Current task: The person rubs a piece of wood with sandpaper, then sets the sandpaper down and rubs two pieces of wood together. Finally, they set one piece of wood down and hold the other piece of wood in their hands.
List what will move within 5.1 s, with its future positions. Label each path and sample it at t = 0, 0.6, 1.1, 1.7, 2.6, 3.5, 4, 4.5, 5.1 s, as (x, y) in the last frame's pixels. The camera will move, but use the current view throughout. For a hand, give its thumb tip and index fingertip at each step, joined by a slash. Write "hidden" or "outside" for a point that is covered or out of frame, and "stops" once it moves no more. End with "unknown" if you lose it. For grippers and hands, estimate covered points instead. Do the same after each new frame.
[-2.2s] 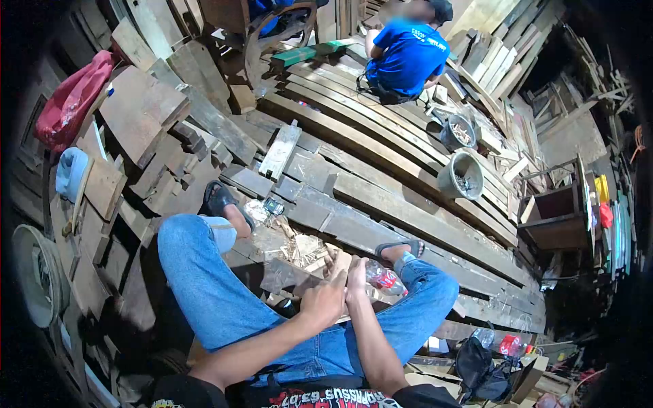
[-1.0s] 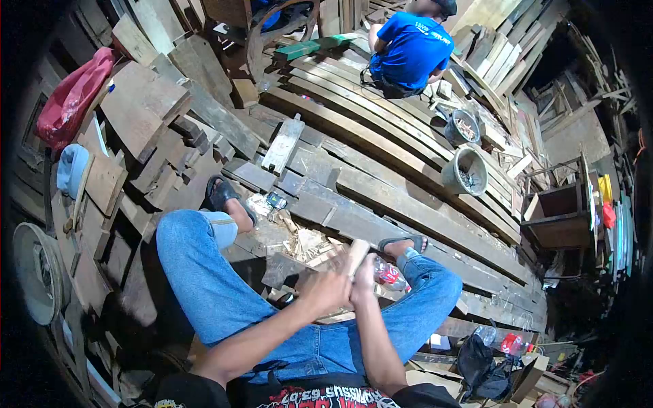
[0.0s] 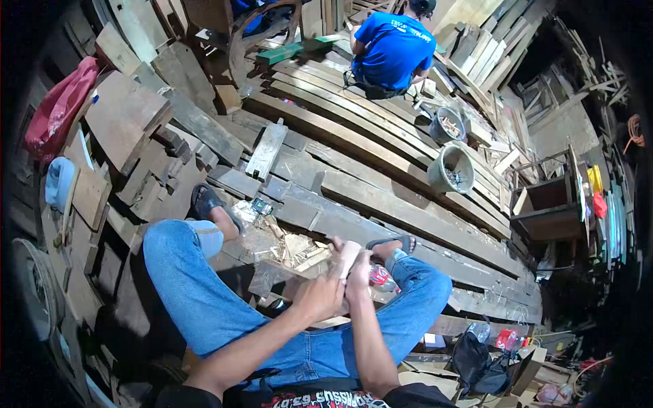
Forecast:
carved wooden sheath: (342, 265) (337, 262) (332, 259) (332, 263) (336, 272) (331, 276) (332, 271) (336, 272) (332, 266)
piece of brown sandpaper: (338, 254) (351, 262) (342, 263) hidden hidden hidden hidden hidden hidden
left hand: (339, 284)/(337, 261) (337, 279)/(333, 258) (334, 275)/(328, 252) (333, 273)/(330, 256) (336, 288)/(330, 269) (333, 289)/(329, 272) (333, 281)/(331, 260) (336, 287)/(335, 271) (335, 278)/(330, 264)
right hand: (371, 249)/(345, 237) (359, 250)/(338, 245) (352, 256)/(332, 252) (352, 253)/(332, 253) (359, 249)/(337, 247) (357, 252)/(336, 250) (355, 253)/(334, 252) (358, 249)/(335, 249) (352, 253)/(331, 251)

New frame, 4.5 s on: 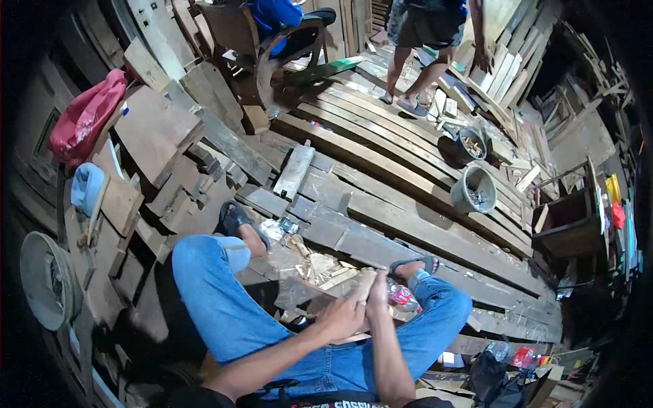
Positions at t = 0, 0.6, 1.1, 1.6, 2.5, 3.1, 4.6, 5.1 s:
carved wooden sheath: (360, 290) (357, 284) (357, 287) (355, 285) (353, 280) (353, 277) (358, 291) (353, 273)
left hand: (360, 303)/(359, 288) (360, 295)/(355, 282) (358, 299)/(354, 280) (359, 290)/(353, 275) (362, 276)/(357, 272) (369, 281)/(352, 265) (375, 306)/(359, 270) (369, 289)/(352, 262)
right hand: (382, 268)/(360, 268) (376, 272)/(356, 270) (380, 266)/(360, 265) (378, 265)/(360, 265) (358, 275)/(363, 257) (357, 276)/(367, 260) (381, 261)/(373, 256) (347, 280)/(353, 269)

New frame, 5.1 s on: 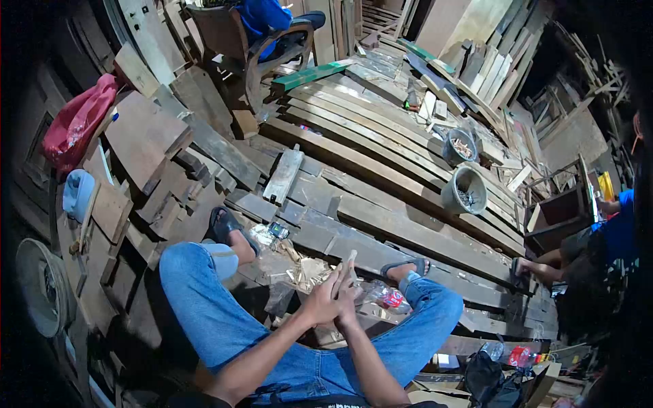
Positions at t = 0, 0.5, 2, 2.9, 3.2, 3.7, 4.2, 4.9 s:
carved wooden sheath: (342, 277) (347, 294) (342, 277) (339, 283) (339, 281) (344, 296) (340, 273) (338, 274)
left hand: (358, 294)/(341, 267) (365, 309)/(348, 274) (359, 296)/(340, 267) (359, 293)/(340, 266) (355, 290)/(336, 270) (360, 308)/(343, 276) (356, 288)/(341, 261) (353, 284)/(339, 263)
right hand: (337, 285)/(343, 273) (373, 262)/(367, 259) (354, 276)/(355, 266) (358, 276)/(354, 265) (357, 278)/(353, 268) (368, 264)/(361, 261) (351, 281)/(347, 272) (343, 275)/(346, 263)

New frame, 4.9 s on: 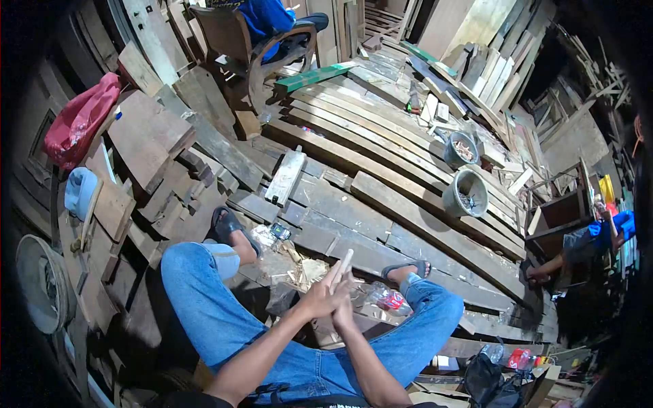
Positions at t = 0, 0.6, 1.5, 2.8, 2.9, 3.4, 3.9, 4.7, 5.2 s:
carved wooden sheath: (340, 274) (341, 285) (349, 295) (348, 297) (344, 281) (351, 299) (341, 279) (347, 300) (326, 266)
left hand: (354, 285)/(340, 264) (357, 289)/(341, 273) (363, 304)/(349, 272) (362, 307)/(353, 277) (358, 288)/(346, 269) (367, 316)/(353, 276) (352, 297)/(342, 269) (362, 327)/(349, 280) (345, 279)/(327, 249)
right hand: (344, 276)/(348, 265) (348, 284)/(355, 263) (369, 265)/(367, 258) (365, 267)/(359, 265) (363, 271)/(354, 271) (380, 264)/(375, 259) (344, 279)/(348, 271) (378, 266)/(366, 259) (373, 275)/(363, 258)

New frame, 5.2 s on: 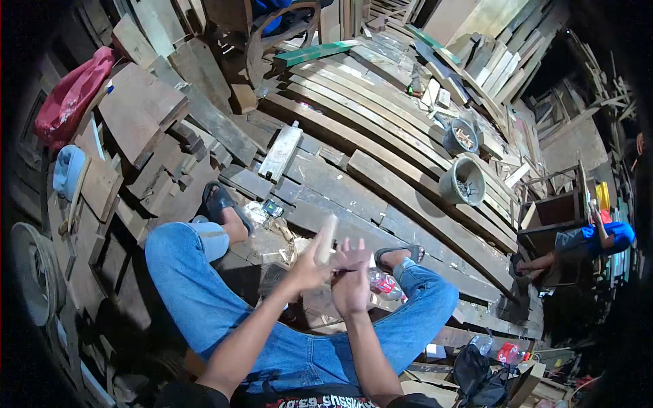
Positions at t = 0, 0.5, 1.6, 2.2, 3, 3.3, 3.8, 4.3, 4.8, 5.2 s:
carved wooden sheath: (322, 248) (320, 243) (320, 193) (313, 192) (312, 187) (313, 182) (314, 208) (316, 212) (325, 215) (317, 183)
piece of brown sandpaper: (349, 261) (360, 293) (342, 268) stops
left hand: (342, 262)/(324, 229) (326, 247)/(331, 241) (324, 192)/(327, 194) (324, 200)/(323, 186) (311, 188)/(312, 180) (319, 198)/(318, 184) (327, 210)/(328, 201) (332, 217)/(330, 204) (337, 222)/(338, 205) (336, 194)/(335, 203)
right hand: (371, 259)/(361, 240) (384, 271)/(366, 263) (336, 276)/(342, 269) (335, 275)/(343, 267) (334, 275)/(340, 265) (334, 276)/(342, 267) (334, 276)/(340, 266) (334, 278)/(340, 270) (336, 279)/(343, 274) (333, 275)/(340, 267)

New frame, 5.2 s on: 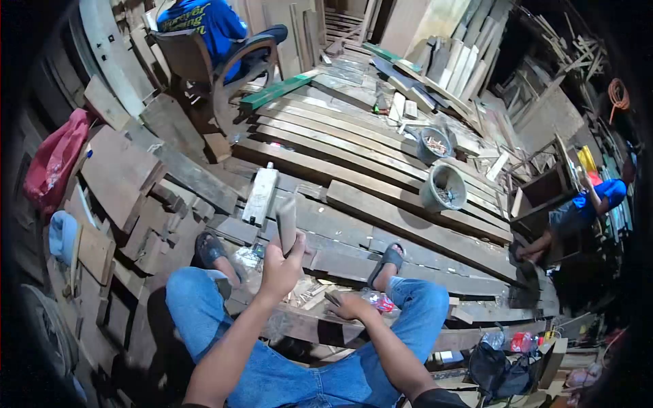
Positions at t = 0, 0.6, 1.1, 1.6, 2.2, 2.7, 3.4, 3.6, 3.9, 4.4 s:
carved wooden sheath: (288, 230) (270, 248) (268, 260) (275, 261) (296, 266) (302, 267) (313, 263) (338, 282) (335, 284) (343, 290)
piece of brown sandpaper: (333, 299) (334, 297) (331, 276) (327, 288) (339, 268) (342, 272) (346, 277) (364, 267) (351, 280) (347, 291)
left hand: (307, 237)/(308, 244) (279, 241)/(275, 230) (259, 231)/(261, 225) (268, 229)/(281, 232) (293, 240)/(309, 251) (302, 249)/(317, 257) (317, 269)/(317, 259) (340, 289)/(337, 275) (344, 295)/(337, 271) (362, 305)/(347, 269)
right hand: (327, 307)/(333, 298) (328, 307)/(330, 295) (327, 283)/(326, 273) (324, 293)/(326, 290) (334, 278)/(340, 273) (335, 290)/(340, 289) (354, 258)/(340, 273) (373, 254)/(353, 259) (361, 260)/(339, 262) (363, 264)/(340, 259)

